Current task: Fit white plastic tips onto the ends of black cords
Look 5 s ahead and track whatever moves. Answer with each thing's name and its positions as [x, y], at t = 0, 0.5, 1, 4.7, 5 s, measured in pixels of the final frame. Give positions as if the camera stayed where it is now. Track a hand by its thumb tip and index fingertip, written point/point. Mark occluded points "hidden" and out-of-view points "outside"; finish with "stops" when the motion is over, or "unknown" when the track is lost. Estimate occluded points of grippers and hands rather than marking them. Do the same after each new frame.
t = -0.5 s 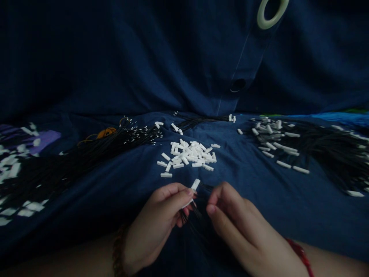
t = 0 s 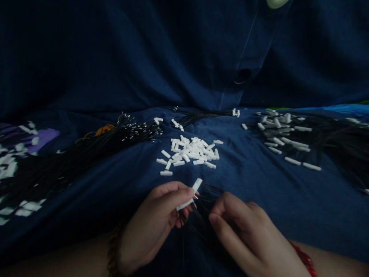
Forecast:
right hand: [213, 216]/[214, 228] [232, 224]/[226, 237] [229, 221]/[227, 234] unknown

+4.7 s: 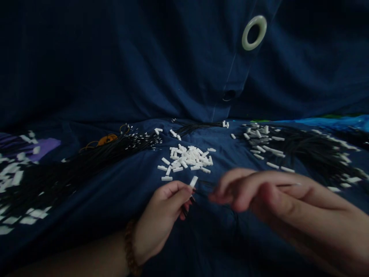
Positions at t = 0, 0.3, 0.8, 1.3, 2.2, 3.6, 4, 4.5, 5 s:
left hand: [193, 188]/[194, 197] [195, 191]/[195, 202] [193, 191]/[194, 199] [195, 193]/[196, 201] [195, 193]/[198, 201] [189, 183]/[190, 187] [190, 186]/[191, 192] [195, 193]/[196, 199] [191, 190]/[194, 197]
right hand: [269, 192]/[243, 217] [213, 209]/[214, 222] [210, 212]/[214, 226] [214, 209]/[212, 220] [215, 206]/[212, 218] unknown

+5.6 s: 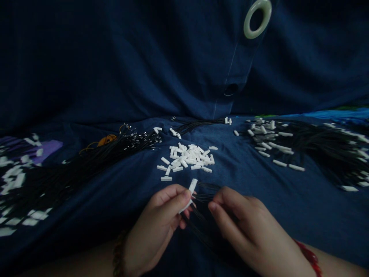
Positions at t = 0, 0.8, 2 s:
left hand: [191, 192]/[193, 202] [193, 195]/[193, 206] [196, 198]/[197, 211]
right hand: [211, 206]/[216, 219] [211, 210]/[214, 222] [205, 206]/[204, 214]

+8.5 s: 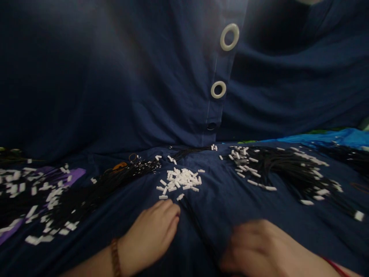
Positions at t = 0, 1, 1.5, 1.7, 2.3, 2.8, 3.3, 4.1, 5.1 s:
black cord bundle with white tips: [190, 218] [189, 207] [190, 209] [190, 210] [190, 210] [190, 210] [191, 212] [190, 210] [189, 211]
left hand: [178, 221]/[182, 223] [185, 200]/[187, 198] [186, 201]/[188, 199] [187, 202]/[189, 201] [188, 206]/[191, 206] [189, 206]/[186, 204] [190, 209]/[192, 204] [189, 204]/[192, 201] [188, 204]/[189, 199]
right hand: [226, 256]/[214, 252] [190, 198]/[192, 199] [192, 201]/[196, 200] [194, 202]/[196, 202] [194, 202]/[193, 200] [195, 196]/[195, 195] [193, 194]/[194, 194] [193, 197]/[196, 196] [192, 198]/[194, 196]

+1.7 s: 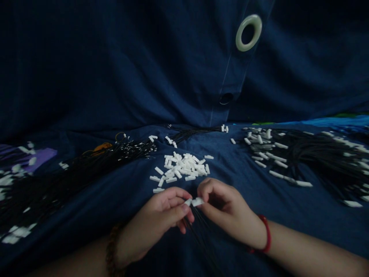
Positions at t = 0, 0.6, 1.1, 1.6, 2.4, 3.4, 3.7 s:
left hand: [191, 205]/[194, 201] [194, 212]/[197, 209] [195, 213]/[190, 205] [196, 215]/[197, 204] [196, 209]/[199, 203] [193, 208]/[195, 199] [190, 208]/[190, 200]
right hand: [202, 204]/[205, 205] [203, 206]/[202, 204] [204, 196]/[205, 196] [201, 194]/[204, 194] [201, 200]/[206, 199] [201, 201]/[204, 198] [196, 218]/[196, 228]

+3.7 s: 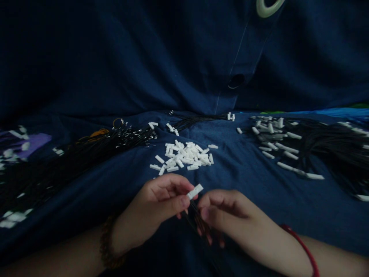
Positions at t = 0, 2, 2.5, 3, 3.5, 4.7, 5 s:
black cord bundle with white tips: [195, 211] [195, 207] [193, 204] [194, 206] [195, 207] [199, 212] [199, 212]
left hand: [193, 199]/[193, 191] [188, 192]/[194, 178] [185, 188]/[190, 174] [187, 191]/[193, 178] [189, 191]/[194, 178] [197, 203]/[202, 184] [197, 205]/[203, 184]

